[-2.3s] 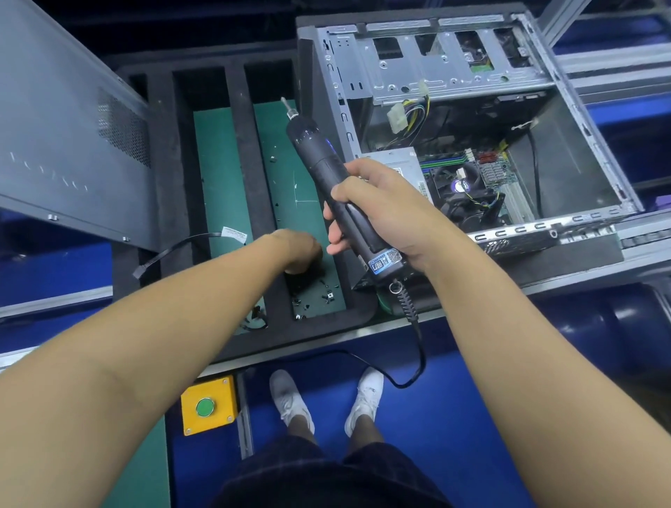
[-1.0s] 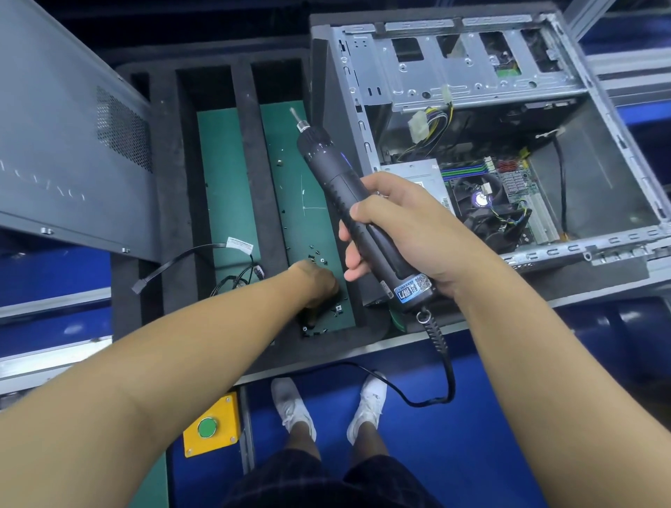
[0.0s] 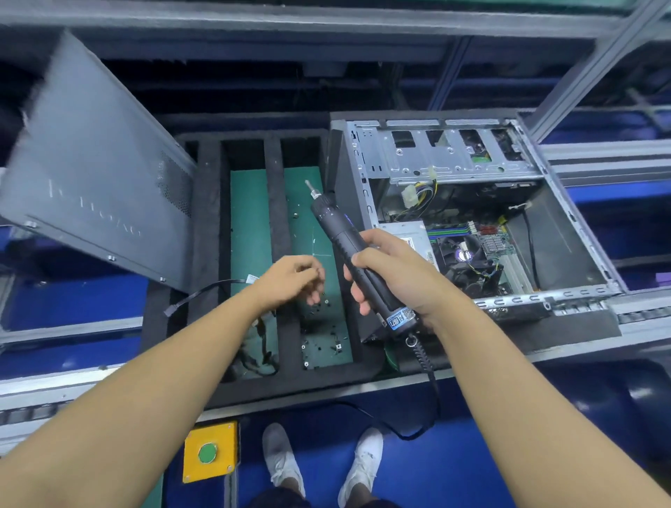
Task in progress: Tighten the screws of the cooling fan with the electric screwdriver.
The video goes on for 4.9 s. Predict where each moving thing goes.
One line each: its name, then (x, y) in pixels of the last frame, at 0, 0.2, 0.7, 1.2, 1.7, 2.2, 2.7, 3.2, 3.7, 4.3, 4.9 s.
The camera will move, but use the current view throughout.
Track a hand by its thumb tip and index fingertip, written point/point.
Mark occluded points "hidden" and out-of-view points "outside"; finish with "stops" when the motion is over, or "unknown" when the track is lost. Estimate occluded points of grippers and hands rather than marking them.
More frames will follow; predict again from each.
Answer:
black electric screwdriver: (359, 260) (356, 268) (338, 283) (337, 282) (337, 283) (327, 286) (384, 277) (588, 323) (656, 365) (651, 377) (639, 371)
left hand: (313, 275)/(320, 282) (293, 265)/(306, 262) (259, 238)/(264, 227) (255, 231)/(262, 222) (253, 232)/(261, 227) (247, 228)/(255, 229) (332, 166)/(347, 170) (478, 276)/(456, 246) (492, 263)/(476, 266) (523, 269)/(488, 286) (503, 291)/(483, 296)
right hand: (352, 262)/(346, 253) (346, 273)/(340, 256) (339, 294)/(328, 276) (334, 294)/(323, 275) (334, 292)/(322, 276) (329, 300)/(314, 271) (366, 304)/(365, 257) (565, 346)/(562, 288) (634, 380)/(629, 333) (623, 386)/(625, 353) (616, 378)/(613, 347)

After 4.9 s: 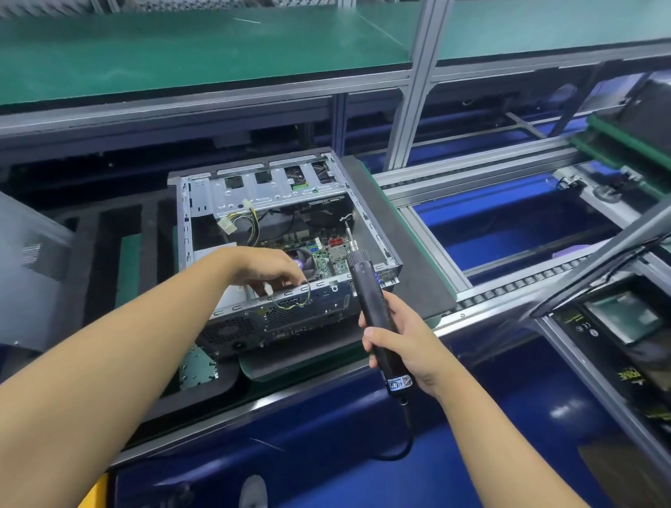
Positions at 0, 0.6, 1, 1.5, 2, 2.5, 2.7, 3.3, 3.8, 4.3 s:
black electric screwdriver: (377, 323) (375, 333) (379, 347) (375, 358) (369, 360) (364, 364) (364, 365) (362, 371) (362, 376) (359, 389)
left hand: (298, 286)/(291, 294) (307, 296)/(306, 279) (315, 291)/(311, 276) (309, 293)/(311, 278) (304, 297)/(307, 282) (277, 285)/(295, 282) (302, 299)/(296, 288) (313, 290)/(309, 277) stops
right hand: (362, 333)/(358, 308) (358, 345)/(356, 322) (363, 361)/(359, 333) (362, 374)/(357, 341) (354, 376)/(350, 340) (349, 380)/(345, 345) (349, 382)/(345, 346) (346, 387)/(341, 353) (350, 393)/(343, 363) (350, 413)/(339, 371)

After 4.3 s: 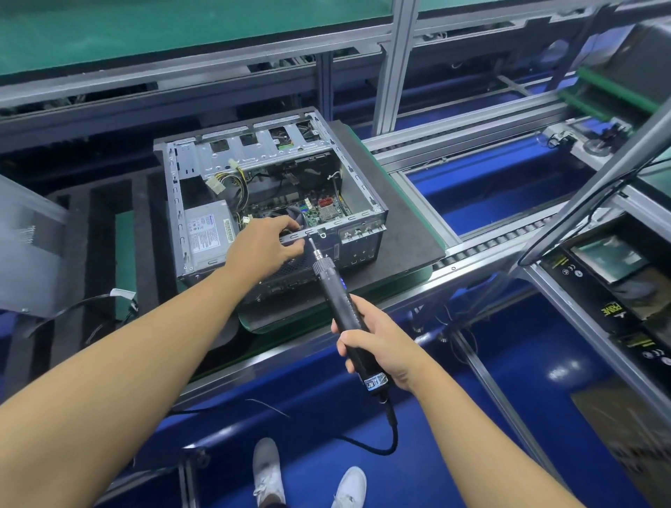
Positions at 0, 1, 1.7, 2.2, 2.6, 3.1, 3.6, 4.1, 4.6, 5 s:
left hand: (302, 240)/(297, 228) (298, 242)/(297, 229) (301, 238)/(298, 229) (297, 244)/(299, 230) (297, 244)/(299, 229) (296, 249)/(298, 229) (295, 247)/(297, 228) (299, 248)/(298, 217) (298, 229)/(303, 220) (292, 223)/(303, 227)
right hand: (342, 341)/(330, 307) (334, 336)/(325, 310) (334, 337)/(323, 305) (331, 326)/(323, 298) (330, 322)/(320, 291) (332, 335)/(321, 292) (340, 339)/(330, 290) (342, 334)/(332, 282) (336, 331)/(324, 276) (338, 333)/(323, 276)

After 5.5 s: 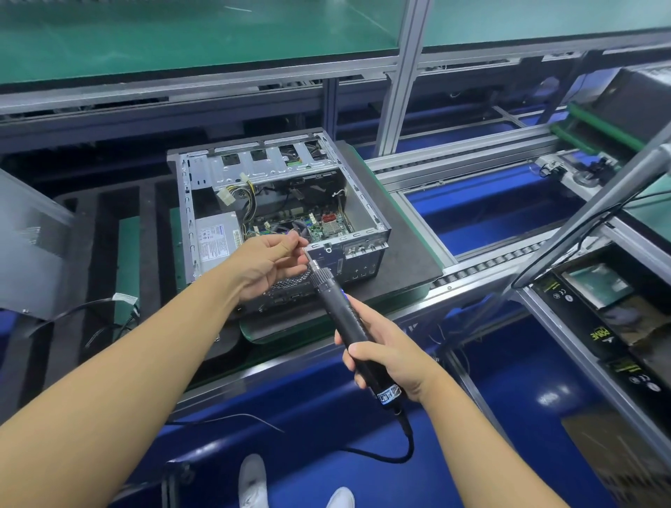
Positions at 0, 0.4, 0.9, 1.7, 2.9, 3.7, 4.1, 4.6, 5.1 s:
black electric screwdriver: (353, 332) (354, 334) (355, 338) (371, 308) (366, 322) (365, 332) (360, 343) (360, 344) (356, 340)
left hand: (298, 236)/(306, 246) (303, 242)/(310, 255) (313, 250)/(315, 262) (296, 249)/(286, 236) (309, 257)/(306, 243) stops
right hand: (347, 353)/(334, 295) (347, 356)/(332, 297) (346, 356)/(336, 297) (360, 326)/(360, 270) (355, 339)/(353, 282) (354, 350)/(351, 293) (351, 359)/(345, 303) stops

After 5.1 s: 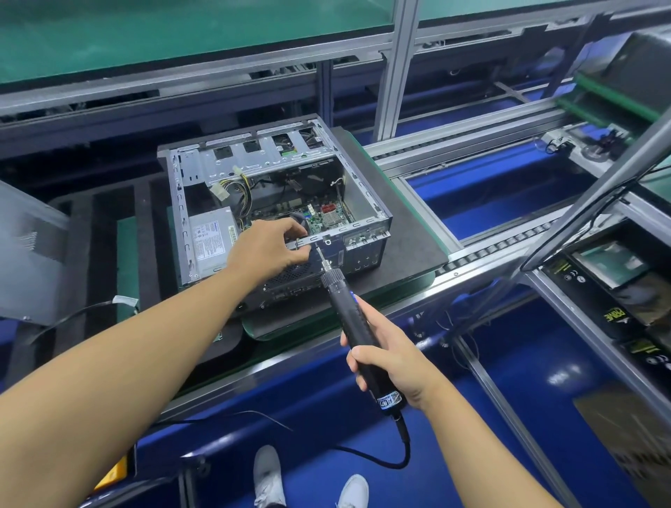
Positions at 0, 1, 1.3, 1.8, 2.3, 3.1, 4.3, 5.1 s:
black electric screwdriver: (360, 335) (357, 339) (350, 335) (349, 331) (349, 330) (343, 327) (356, 337) (296, 268)
left hand: (308, 247)/(304, 237) (306, 250)/(302, 239) (304, 252)/(302, 238) (303, 251)/(301, 237) (304, 250)/(302, 237) (303, 253)/(301, 236) (308, 247)/(302, 237) (233, 219)/(235, 227)
right hand: (350, 354)/(344, 295) (347, 355)/(339, 301) (341, 352)/(334, 297) (340, 347)/(331, 294) (336, 344)/(329, 296) (322, 340)/(318, 291) (338, 355)/(331, 302) (276, 279)/(274, 239)

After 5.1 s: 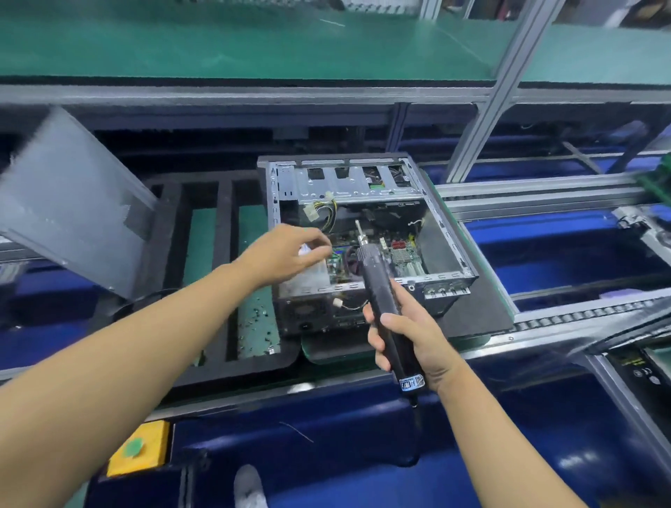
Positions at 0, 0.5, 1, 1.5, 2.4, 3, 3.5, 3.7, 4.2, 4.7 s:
black electric screwdriver: (388, 312) (276, 249) (275, 235) (276, 232) (280, 235) (280, 234) (268, 242) (265, 256) (272, 272) (344, 323)
left hand: (329, 248)/(325, 253) (226, 262)/(218, 273) (238, 317)/(245, 323) (246, 351)/(254, 341) (251, 339)/(260, 342) (249, 339)/(261, 342) (242, 232)/(244, 232) (221, 194)/(225, 191) (231, 198)/(239, 199) (280, 226)/(289, 228)
right hand: (372, 320)/(366, 276) (263, 257)/(257, 241) (265, 246)/(259, 225) (267, 241)/(259, 225) (270, 244)/(264, 227) (270, 242)/(266, 228) (255, 252)/(253, 235) (250, 271)/(249, 247) (259, 290)/(250, 260) (327, 344)/(316, 296)

